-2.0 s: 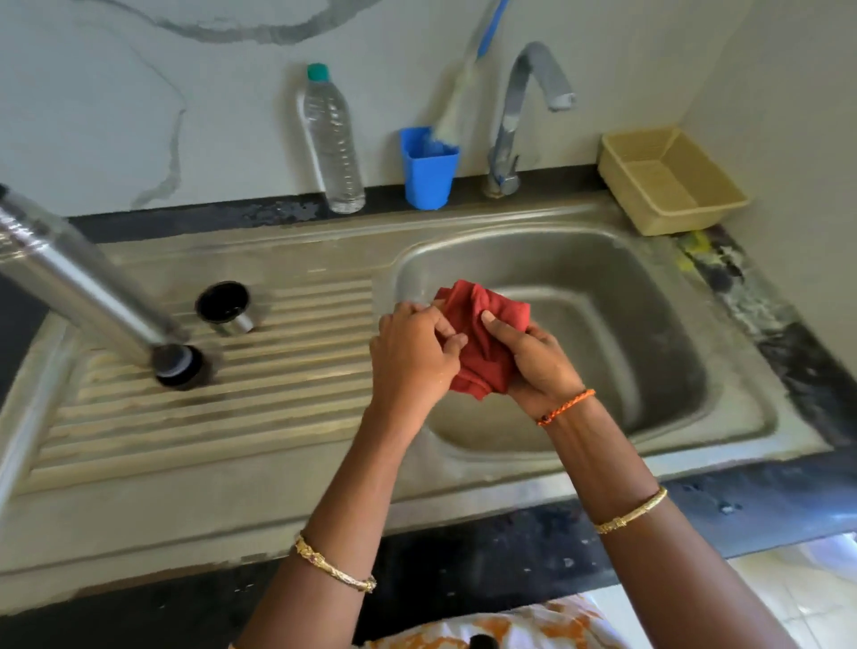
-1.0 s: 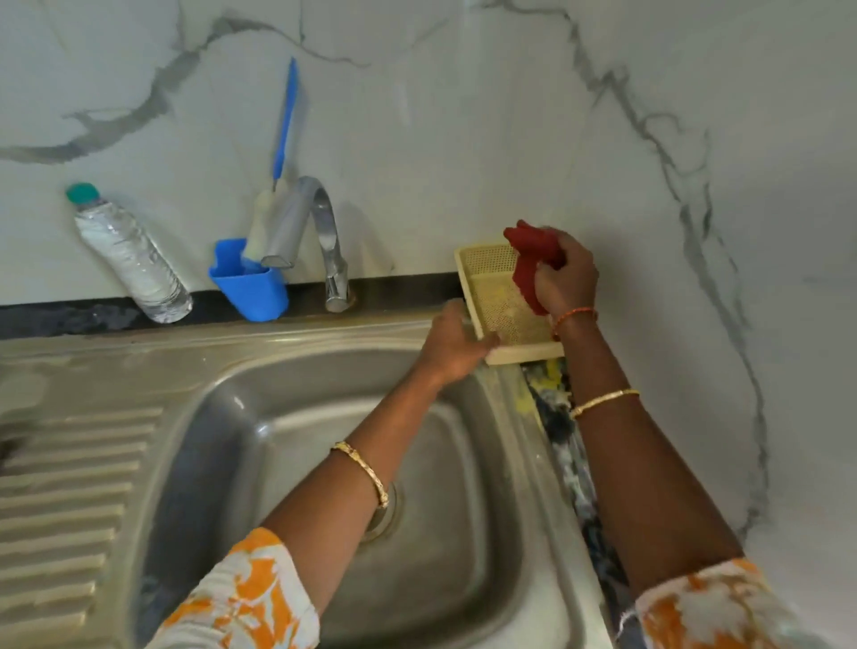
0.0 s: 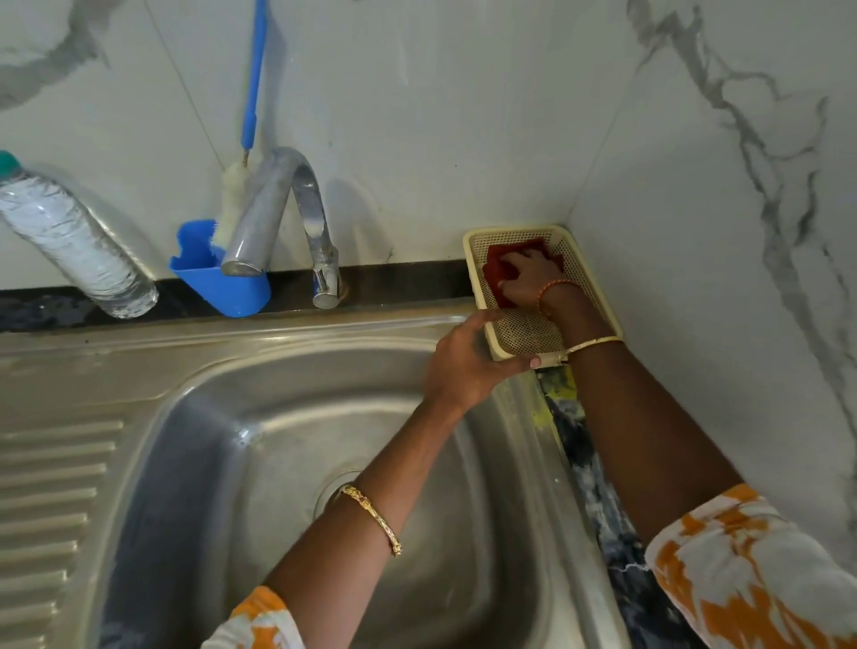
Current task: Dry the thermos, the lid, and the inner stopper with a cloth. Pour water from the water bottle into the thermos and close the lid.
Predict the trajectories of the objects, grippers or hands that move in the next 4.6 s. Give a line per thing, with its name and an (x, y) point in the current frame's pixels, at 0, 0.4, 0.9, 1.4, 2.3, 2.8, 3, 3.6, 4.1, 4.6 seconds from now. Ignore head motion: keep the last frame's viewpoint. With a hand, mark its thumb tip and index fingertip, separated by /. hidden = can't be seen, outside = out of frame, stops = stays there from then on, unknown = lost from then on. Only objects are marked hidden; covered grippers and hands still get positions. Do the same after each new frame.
clear plastic water bottle: (75, 245) (75, 245) (75, 245) (75, 245) (57, 242) outside outside outside outside outside
teal bottle cap: (5, 165) (5, 165) (5, 165) (5, 165) (5, 164) outside outside outside hidden outside
left hand: (540, 355)/(503, 309) (505, 361)/(473, 320) (266, 549)/(260, 524) outside (76, 271)/(55, 232) outside outside outside outside outside
right hand: (501, 282)/(504, 255) (519, 262)/(508, 267) (303, 499)/(294, 488) (58, 477)/(49, 474) outside/(44, 192) outside outside outside outside outside

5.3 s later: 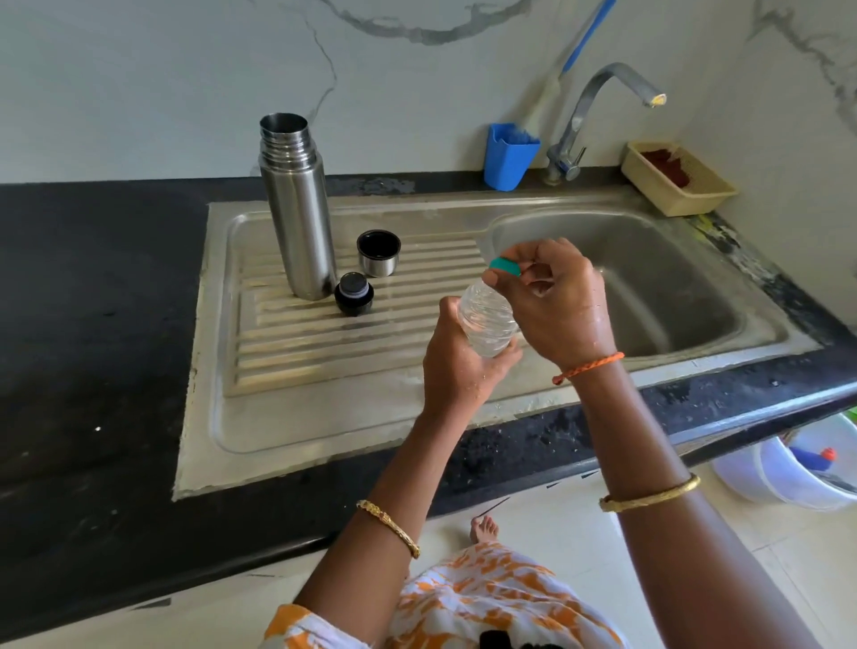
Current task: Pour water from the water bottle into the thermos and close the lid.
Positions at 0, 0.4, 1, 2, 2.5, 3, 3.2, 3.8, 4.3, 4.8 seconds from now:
clear plastic water bottle: (487, 318) (487, 320) (490, 316) (489, 331) (490, 333) (470, 246) (436, 175) (368, 148) (369, 144) (373, 135)
teal bottle cap: (505, 268) (506, 269) (508, 264) (512, 378) stops
left hand: (524, 343)/(476, 311) (522, 343)/(476, 311) (517, 342)/(477, 312) (513, 340)/(468, 307) (454, 377)/(407, 296) (339, 249)/(285, 216) (322, 194)/(231, 153) (331, 188)/(288, 160) stops
right hand: (484, 267)/(501, 254) (481, 266)/(517, 250) (482, 268)/(506, 255) (511, 367)/(524, 344) (448, 366)/(470, 320) (439, 282)/(455, 244) (414, 216)/(427, 161) (362, 190)/(357, 135) (373, 188)/(363, 130) (382, 175)/(368, 107)

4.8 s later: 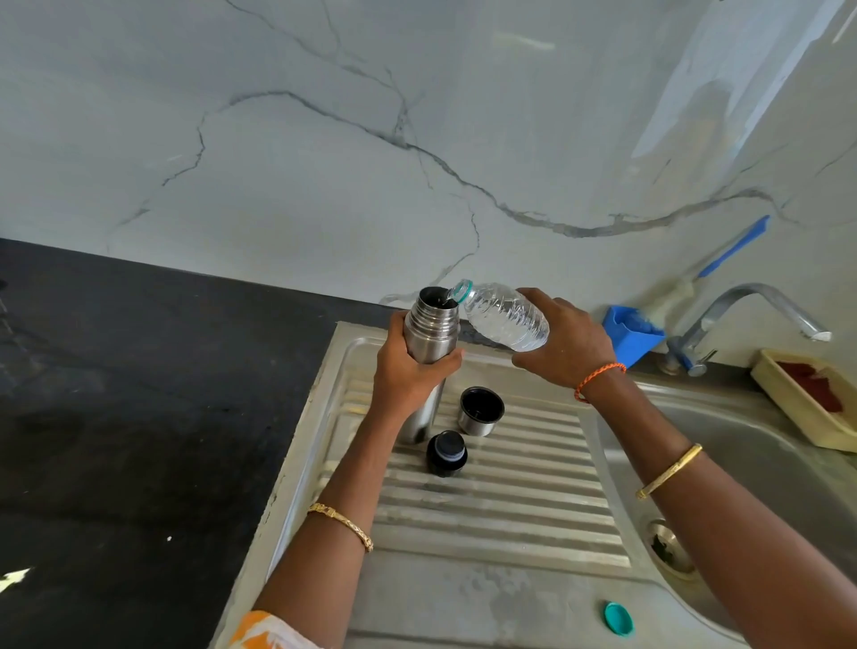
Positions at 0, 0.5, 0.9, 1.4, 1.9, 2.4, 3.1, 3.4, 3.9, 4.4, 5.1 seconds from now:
clear plastic water bottle: (517, 322) (521, 318) (531, 316) (538, 310) (538, 307) (537, 307) (546, 303) stops
right hand: (512, 354)/(514, 292) (514, 347)/(516, 285) (523, 344)/(526, 284) (529, 337)/(531, 274) (531, 336)/(530, 270) (530, 333)/(527, 270) (538, 325)/(530, 262) (540, 321)/(531, 258) (545, 319)/(534, 256) (542, 321)/(526, 260) (550, 318)/(532, 257)

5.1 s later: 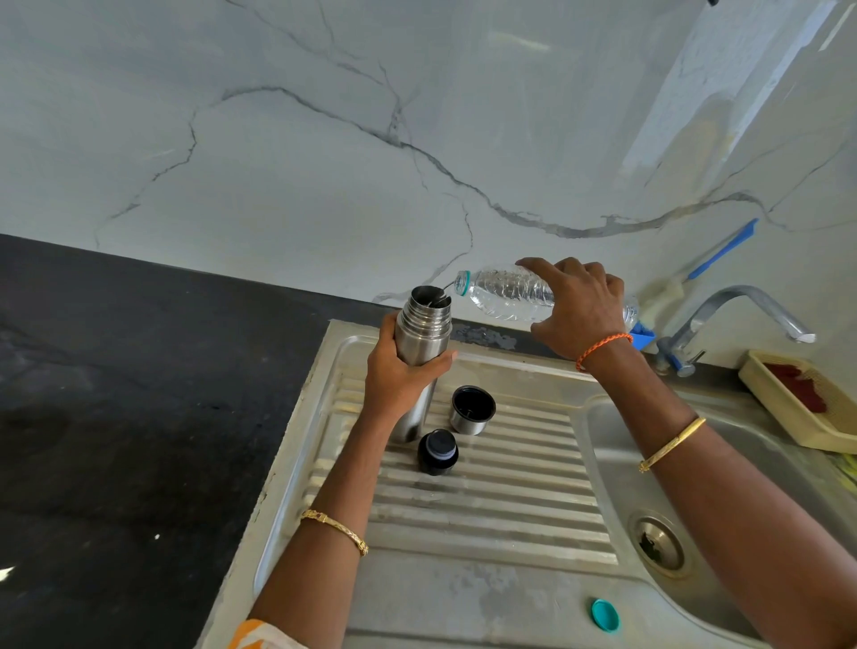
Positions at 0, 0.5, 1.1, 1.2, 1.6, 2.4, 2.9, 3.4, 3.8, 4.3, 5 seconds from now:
right hand: (542, 318)/(524, 256) (541, 316)/(523, 255) (549, 308)/(528, 248) (549, 307)/(529, 248) (547, 310)/(528, 249) (553, 308)/(530, 249) (550, 311)/(527, 252) (553, 302)/(527, 245) stops

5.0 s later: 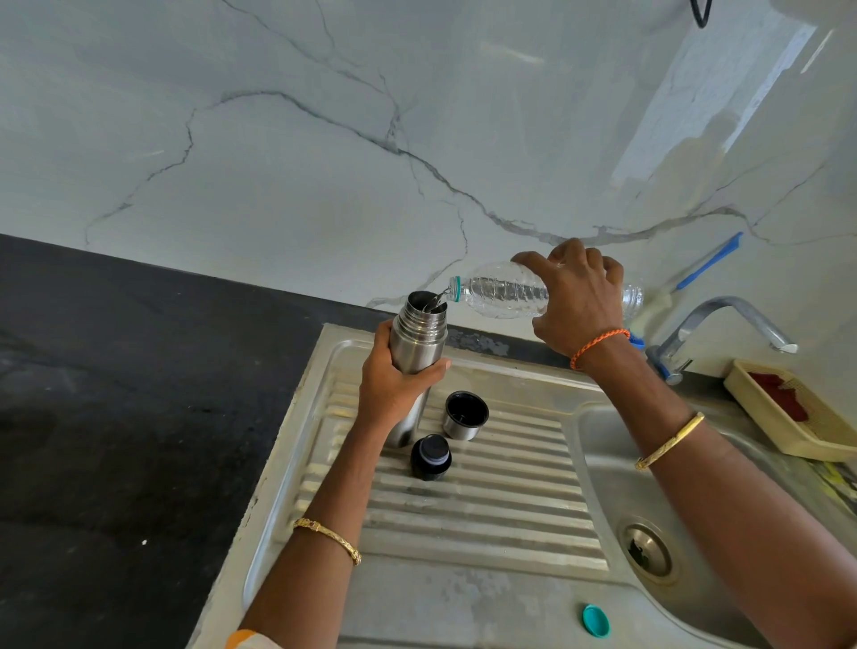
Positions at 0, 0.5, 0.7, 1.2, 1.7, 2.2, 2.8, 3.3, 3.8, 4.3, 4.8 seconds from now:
clear plastic water bottle: (544, 292) (545, 289) (544, 287) (542, 278) (535, 248) (505, 215) (506, 212) (608, 355) (582, 524) (526, 577) (554, 576)
teal bottle cap: (595, 620) (595, 620) (595, 620) (595, 620) (595, 620) (595, 620) (595, 620) (595, 620) (599, 622) (603, 625) (627, 620)
left hand: (448, 364)/(413, 323) (448, 365)/(412, 322) (448, 365)/(413, 324) (448, 365)/(414, 322) (447, 365)/(413, 325) (448, 366)/(413, 324) (448, 369)/(416, 328) (449, 346)/(369, 308) (646, 581)/(578, 476) (577, 589)/(524, 520) (606, 595)/(561, 516)
right hand: (550, 309)/(520, 251) (555, 304)/(523, 249) (555, 303)/(522, 248) (561, 296)/(521, 250) (552, 260)/(509, 231) (512, 257)/(478, 228) (506, 270)/(477, 227) (568, 380)/(606, 332) (533, 576)/(583, 522) (586, 629)/(596, 590) (616, 631)/(613, 594)

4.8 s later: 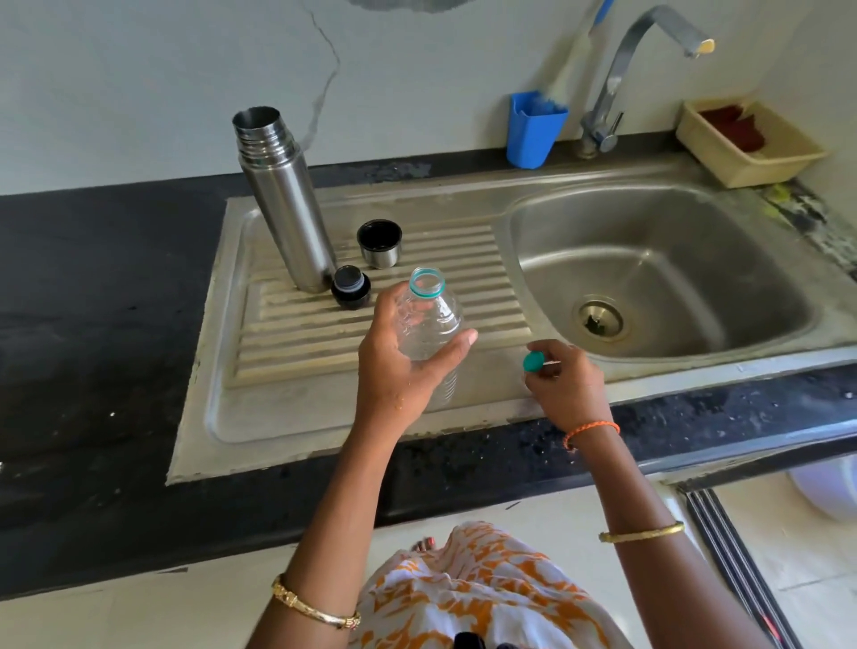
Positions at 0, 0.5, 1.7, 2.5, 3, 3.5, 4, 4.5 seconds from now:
clear plastic water bottle: (428, 335) (534, 307) (560, 323) (554, 311) (539, 304) (556, 275) (505, 140) (472, 103)
teal bottle cap: (534, 361) (617, 261) (679, 296) (669, 295) (648, 270) (628, 202) (513, 47) (473, 42)
left hand: (474, 336)/(429, 286) (587, 325)/(546, 270) (621, 349)/(611, 276) (617, 336)/(608, 262) (609, 326)/(602, 249) (625, 268)/(591, 220) (543, 92)/(506, 83) (484, 103)/(455, 96)
right hand: (530, 373)/(528, 347) (608, 281)/(589, 247) (664, 310)/(666, 288) (654, 266)/(666, 312) (641, 281)/(625, 259) (640, 240)/(616, 195) (515, 183)/(513, 138) (468, 132)/(481, 93)

